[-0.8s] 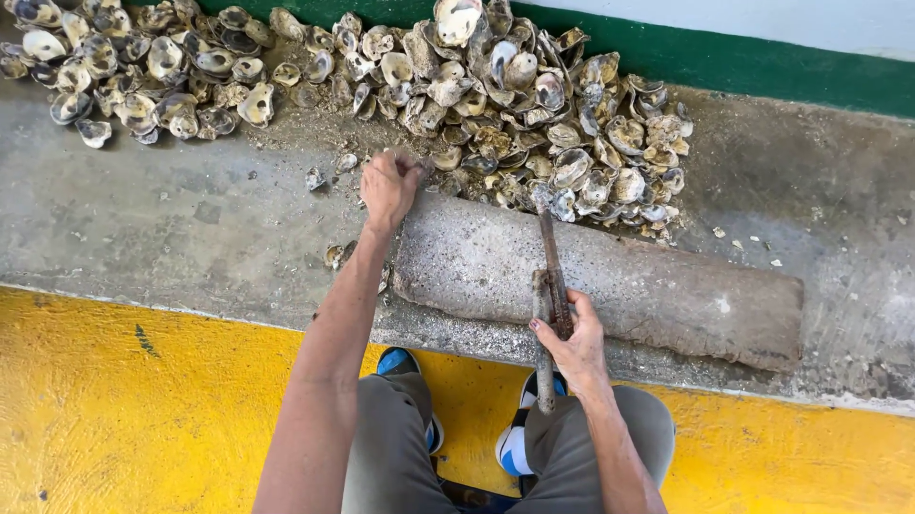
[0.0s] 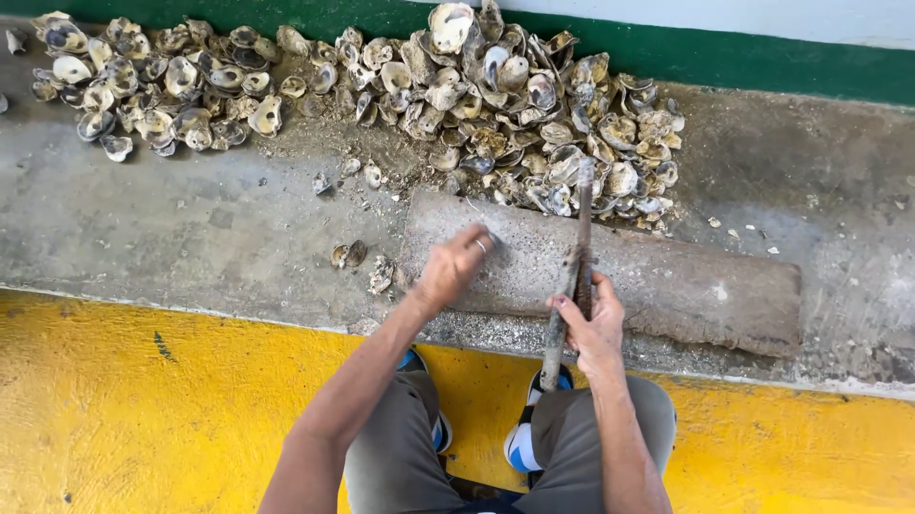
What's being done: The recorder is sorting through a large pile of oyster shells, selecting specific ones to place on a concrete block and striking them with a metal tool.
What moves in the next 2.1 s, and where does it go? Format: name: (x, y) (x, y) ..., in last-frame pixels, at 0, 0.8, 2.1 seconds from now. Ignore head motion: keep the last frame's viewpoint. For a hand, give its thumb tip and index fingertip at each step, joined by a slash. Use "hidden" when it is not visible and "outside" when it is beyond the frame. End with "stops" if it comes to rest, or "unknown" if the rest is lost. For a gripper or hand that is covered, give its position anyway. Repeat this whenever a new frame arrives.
long rusty metal bar: (583, 236) (571, 241) (566, 249)
gray-handled punch tool: (559, 321) (533, 288) (496, 273)
left hand: (482, 244)/(496, 243) (521, 321)/(522, 298) (475, 294)/(478, 280)

